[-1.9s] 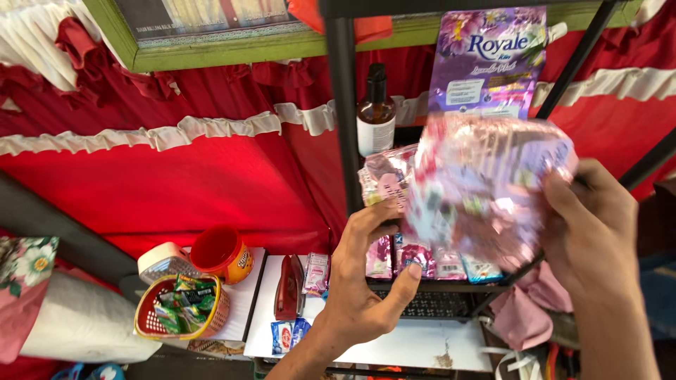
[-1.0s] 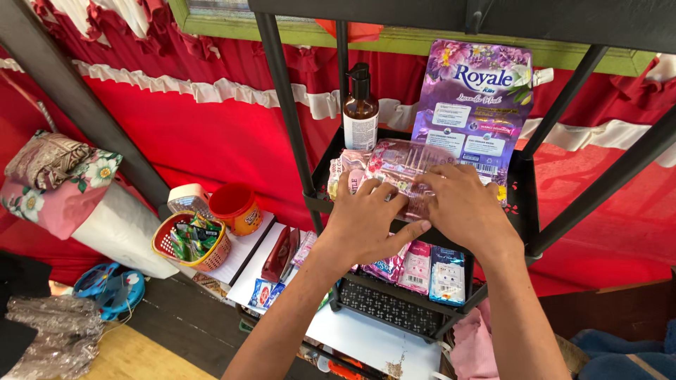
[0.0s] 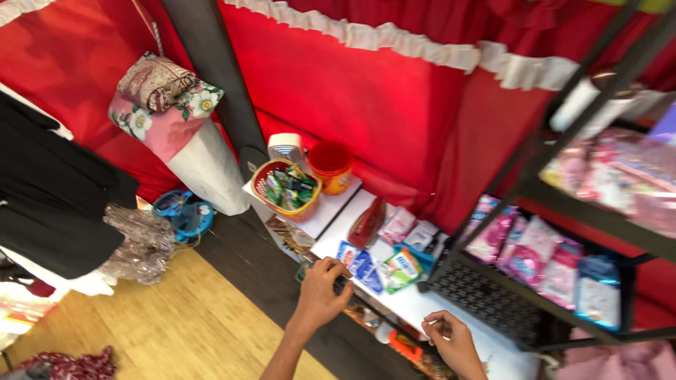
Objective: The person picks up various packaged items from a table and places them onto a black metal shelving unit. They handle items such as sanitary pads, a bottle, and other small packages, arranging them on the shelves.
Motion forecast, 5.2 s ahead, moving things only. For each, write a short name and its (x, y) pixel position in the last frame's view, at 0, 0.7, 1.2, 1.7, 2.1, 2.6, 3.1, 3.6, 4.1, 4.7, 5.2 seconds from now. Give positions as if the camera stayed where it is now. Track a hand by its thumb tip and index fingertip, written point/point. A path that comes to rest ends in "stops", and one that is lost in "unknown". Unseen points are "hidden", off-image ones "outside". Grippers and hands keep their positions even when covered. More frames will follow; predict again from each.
pink and white sachet strip: (397, 225) (397, 225) (397, 225) (404, 224) (406, 221) (408, 217) (413, 204) (411, 184) (409, 187) (400, 175) (395, 167)
left hand: (350, 284)/(348, 276) (337, 248)/(334, 244) (355, 226)/(355, 221) (349, 205)/(351, 203) (346, 206)/(349, 204) (369, 203)/(370, 205) (393, 198)/(399, 174) (403, 153)/(417, 145) (406, 159)/(419, 159) (366, 209)/(371, 220) (337, 206)/(358, 237)
right hand: (423, 324)/(425, 322) (361, 267)/(368, 264) (398, 214)/(413, 217) (385, 220)/(414, 233) (394, 217)/(419, 228) (399, 214)/(416, 223) (401, 204)/(418, 203) (393, 190)/(419, 183) (404, 184)/(417, 176) (395, 176)/(406, 164) (383, 164)/(400, 158)

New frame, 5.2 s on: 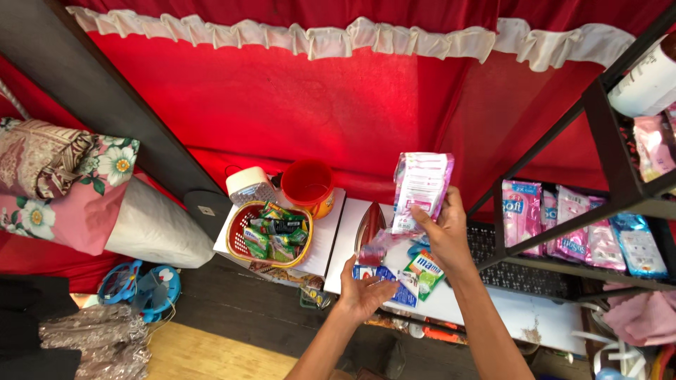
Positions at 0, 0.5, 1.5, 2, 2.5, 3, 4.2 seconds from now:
pink and white sachet strip: (419, 196) (391, 257) (499, 310) (531, 303) (536, 307) (566, 321) (633, 251)
left hand: (354, 250)/(386, 270) (345, 232)/(385, 226) (522, 311)/(517, 289) (572, 298)/(536, 277) (553, 285)/(523, 265) (564, 320)/(555, 308) (633, 247)/(647, 220)
right hand: (414, 205)/(427, 188) (396, 274)/(406, 252) (549, 325)/(577, 275) (542, 327)/(532, 283) (551, 315)/(544, 298) (583, 331)/(573, 316) (633, 228)/(637, 219)

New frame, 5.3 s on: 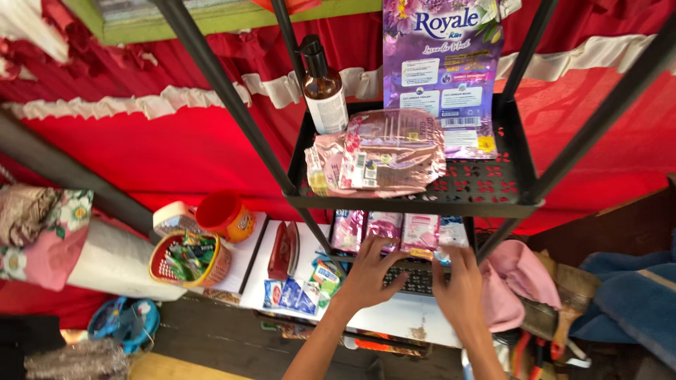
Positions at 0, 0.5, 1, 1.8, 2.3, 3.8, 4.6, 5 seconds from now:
light blue and white sachet strip: (322, 244) (322, 244) (322, 244) (322, 244) (322, 244) (303, 243) (277, 286) (326, 344)
left hand: (405, 278)/(405, 255) (383, 302)/(380, 284) (252, 350)/(247, 337) (216, 289)/(212, 274) (230, 252)/(231, 239) (269, 233)/(275, 228) (237, 266)/(247, 260) (284, 330)/(292, 325)
right hand: (437, 263)/(440, 247) (411, 335)/(413, 323) (324, 345)/(328, 334) (293, 298)/(298, 291) (297, 265)/(305, 258) (277, 248)/(295, 236) (249, 276)/(265, 271) (296, 348)/(313, 341)

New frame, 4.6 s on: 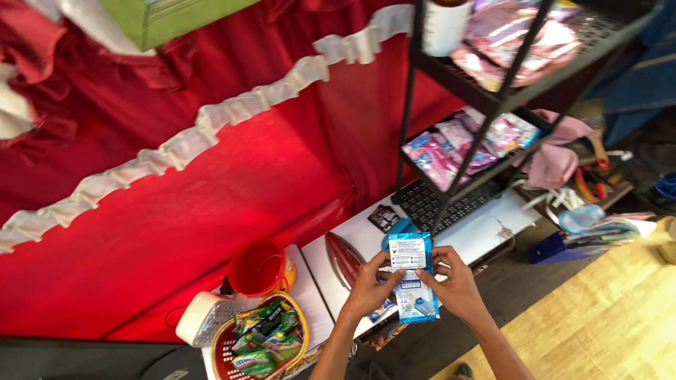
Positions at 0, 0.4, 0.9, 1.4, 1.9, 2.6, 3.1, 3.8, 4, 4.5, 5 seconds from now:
light blue and white sachet strip: (413, 277) (516, 281) (550, 247) (534, 146) (539, 127) (521, 124) stops
blue and white soap refill pouch: (381, 309) (381, 309) (381, 309) (381, 309) (381, 309) (381, 309) (381, 309) (381, 309) (387, 289) (394, 294) (361, 296)
left hand: (403, 271)/(401, 261) (516, 278)/(509, 272) (563, 246)/(549, 238) (530, 145)/(517, 141) (526, 103)/(520, 96) (565, 107)/(553, 96) (507, 275)/(498, 271) (400, 373)/(391, 368) (382, 360)/(375, 357) (387, 314)/(352, 299) (354, 302)/(349, 291)
right hand: (418, 272)/(427, 256) (532, 285)/(534, 269) (583, 252)/(581, 239) (602, 189)/(598, 183) (633, 159)/(628, 157) (629, 145)/(622, 144) (516, 248)/(512, 246) (401, 306)/(409, 279) (399, 303)/(409, 273) (396, 279)/(391, 271) (402, 269)/(422, 251)

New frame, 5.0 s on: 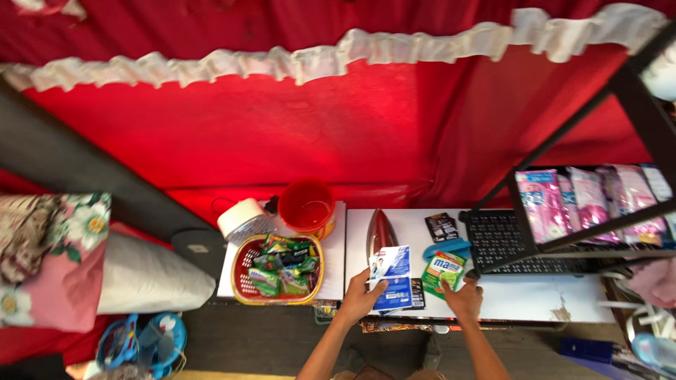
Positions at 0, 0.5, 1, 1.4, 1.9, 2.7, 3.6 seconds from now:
blue and white soap refill pouch: (390, 279) (389, 284) (433, 289) (528, 296) (582, 260) outside outside
green Mama Lemon pouch: (443, 273) (437, 275) (464, 293) (592, 292) (639, 234) outside outside
left hand: (387, 281)/(387, 269) (388, 288)/(388, 274) (449, 297)/(450, 285) (574, 303)/(570, 292) (647, 258)/(626, 247) outside outside
right hand: (440, 279)/(468, 275) (439, 282)/(457, 282) (484, 302)/(484, 301) (652, 311)/(650, 304) outside outside outside

